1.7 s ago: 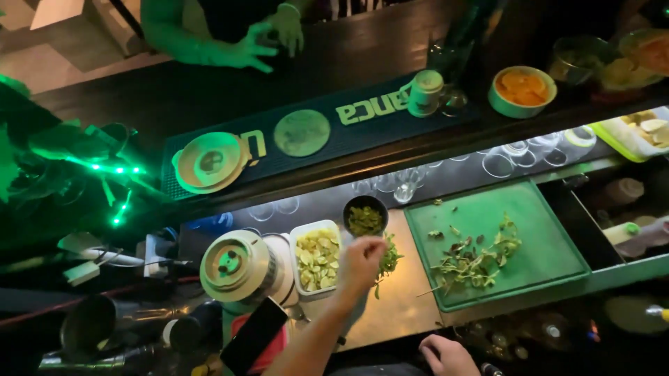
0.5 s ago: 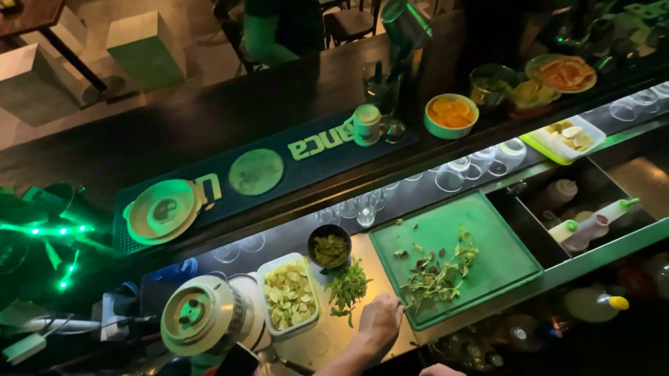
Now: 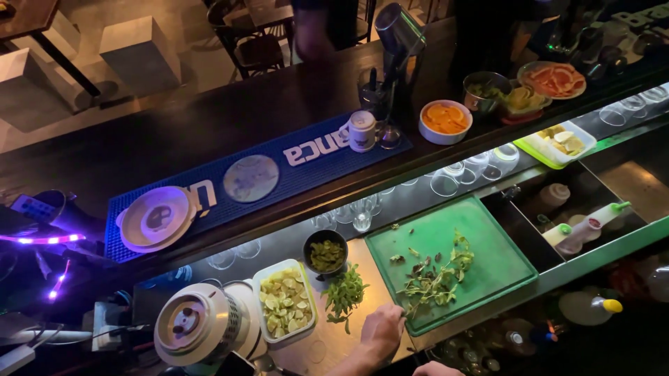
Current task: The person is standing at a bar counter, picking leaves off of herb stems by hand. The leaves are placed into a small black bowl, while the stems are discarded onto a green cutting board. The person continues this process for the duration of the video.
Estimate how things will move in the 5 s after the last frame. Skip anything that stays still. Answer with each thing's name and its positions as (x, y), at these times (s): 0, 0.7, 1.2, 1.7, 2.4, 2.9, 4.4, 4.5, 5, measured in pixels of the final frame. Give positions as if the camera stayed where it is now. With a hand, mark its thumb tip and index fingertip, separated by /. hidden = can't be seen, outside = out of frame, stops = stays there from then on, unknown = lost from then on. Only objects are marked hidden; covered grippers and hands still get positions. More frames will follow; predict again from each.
leafy herb sprig: (424, 286) (420, 287) (430, 267) (431, 284) (396, 327) (390, 316) (351, 300) (353, 301) (360, 307)
left hand: (406, 317)/(401, 320) (394, 321)/(396, 321) (398, 315)/(403, 307) (388, 329)/(393, 319) (375, 325)/(379, 321) (371, 325)/(369, 325) (356, 309)/(353, 296) (360, 311)/(358, 297) (363, 310)/(364, 314)

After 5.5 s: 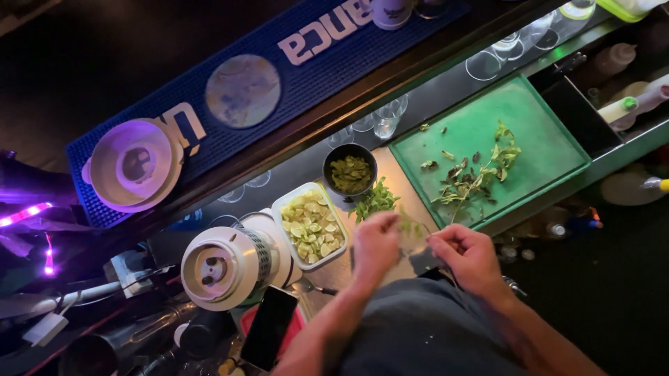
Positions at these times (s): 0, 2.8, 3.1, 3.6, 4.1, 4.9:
leafy herb sprig: (420, 233) hidden (476, 267) hidden hidden hidden
long-stemmed herb sprig: (495, 163) (495, 163) (495, 163) (495, 163) (494, 169) (537, 147)
left hand: (398, 225)/(400, 218) (366, 241)/(360, 229) (365, 228)/(356, 232) (384, 219)/(372, 215) (459, 221)/(447, 221) (464, 229)/(466, 227)
right hand: (433, 242)/(431, 239) (474, 252)/(471, 247) (489, 270)/(485, 264) (467, 298)/(462, 278) (516, 311)/(509, 295) (526, 221)/(522, 214)

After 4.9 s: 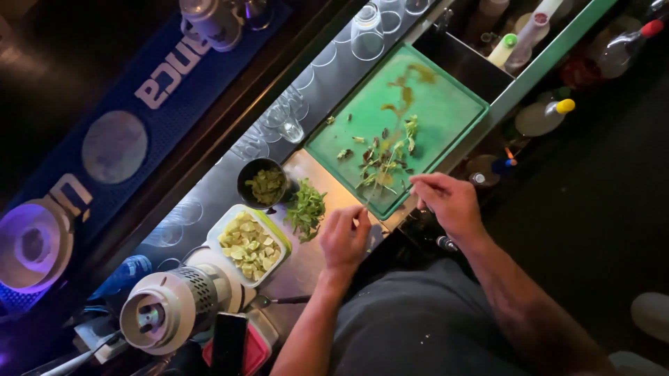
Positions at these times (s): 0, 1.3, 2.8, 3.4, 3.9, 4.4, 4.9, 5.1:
long-stemmed herb sprig: (400, 117) (349, 200) (378, 202) (379, 205) (382, 206) (422, 188) (410, 198) (392, 200)
left hand: (364, 211)/(364, 209) (354, 206)/(349, 198) (355, 200)/(356, 197) (353, 206)/(357, 201) (359, 214)/(353, 217) (342, 259)/(337, 258) (338, 245)/(350, 237) (358, 238)/(360, 235)
right hand: (414, 187)/(410, 181) (349, 238)/(353, 240) (370, 206)/(368, 201) (367, 207)/(367, 201) (363, 217)/(361, 216) (414, 201)/(412, 195) (404, 212)/(409, 186) (387, 218)/(392, 206)

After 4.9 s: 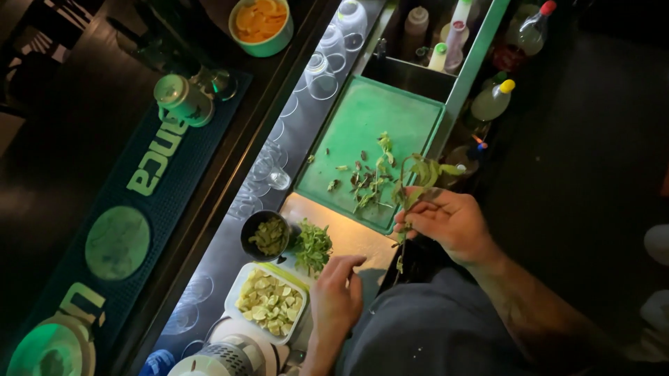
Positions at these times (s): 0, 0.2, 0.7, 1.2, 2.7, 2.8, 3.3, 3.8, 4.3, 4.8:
long-stemmed herb sprig: (407, 204) (393, 210) (383, 212) (384, 213) (378, 215) (381, 215) (387, 221) (383, 212) (399, 212) (450, 171)
left hand: (356, 271)/(365, 259) (374, 254)/(375, 249) (376, 223)/(378, 223) (360, 229)/(366, 229) (382, 226)/(372, 227) (378, 225)/(374, 227) (382, 224)/(371, 219) (378, 230)/(372, 222) (385, 239)/(389, 238) (333, 245)/(332, 243)
right hand: (406, 218)/(402, 194) (393, 229)/(393, 217) (388, 232)/(393, 218) (390, 241)/(391, 223) (388, 241)/(393, 218) (387, 239)/(395, 217) (388, 235)/(400, 203) (391, 241)/(400, 206) (394, 227)/(387, 220) (436, 194)/(437, 191)

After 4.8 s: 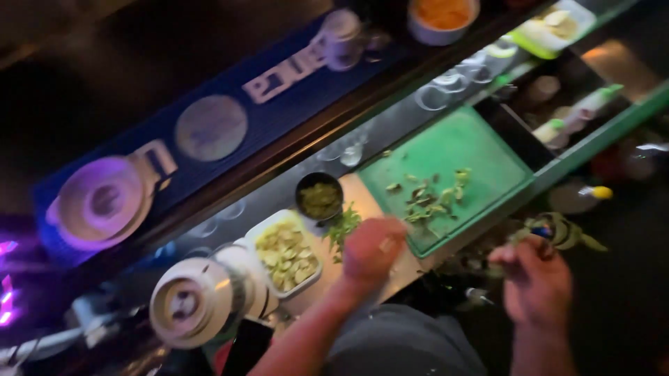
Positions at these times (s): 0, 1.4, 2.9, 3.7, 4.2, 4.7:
long-stemmed herb sprig: (544, 234) (427, 265) (429, 278) (423, 280) stops
left hand: (400, 235)/(401, 233) (409, 260)/(416, 257) (432, 263)/(436, 258) (436, 280)/(437, 273) (432, 271)/(426, 266) (430, 268)/(427, 273)
right hand: (515, 246)/(518, 244) (429, 271)/(430, 262) (440, 263)/(439, 257) (433, 268)/(438, 258) (438, 267)/(438, 263) (467, 271)/(467, 271)

